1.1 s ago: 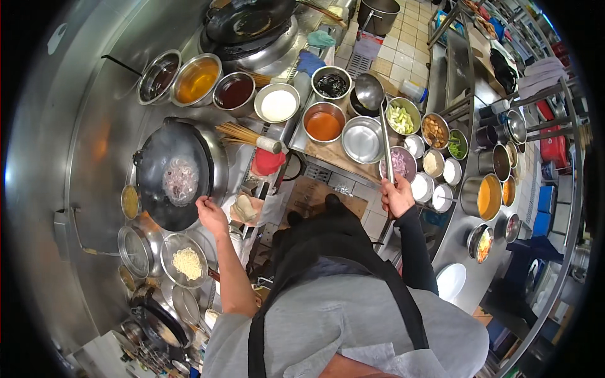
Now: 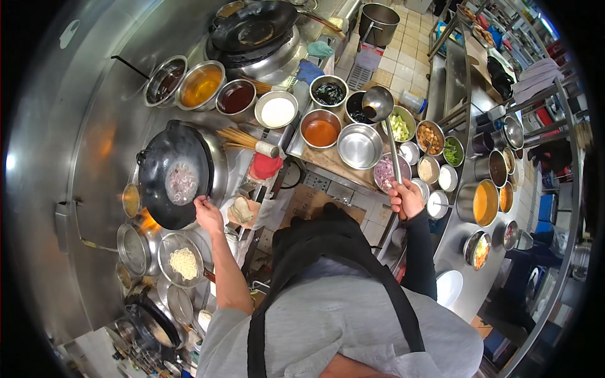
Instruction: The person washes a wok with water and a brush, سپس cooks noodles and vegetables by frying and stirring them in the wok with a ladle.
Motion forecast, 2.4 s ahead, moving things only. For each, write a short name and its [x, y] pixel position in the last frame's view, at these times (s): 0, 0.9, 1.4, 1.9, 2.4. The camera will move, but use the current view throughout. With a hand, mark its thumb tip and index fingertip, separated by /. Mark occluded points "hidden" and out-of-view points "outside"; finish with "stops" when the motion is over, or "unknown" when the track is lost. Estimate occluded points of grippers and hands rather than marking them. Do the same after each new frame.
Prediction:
long-handled steel ladle: [389, 130] [244, 152] [188, 182] [202, 169] [245, 151]
left hand: [205, 202]/[203, 199] [210, 202]/[209, 199] [237, 240]/[236, 239] [226, 207]/[228, 206] [251, 199]/[250, 193]
right hand: [394, 182]/[393, 183] [298, 210]/[289, 205] [223, 205]/[226, 202] [236, 215]/[242, 193] [387, 209]/[390, 209]

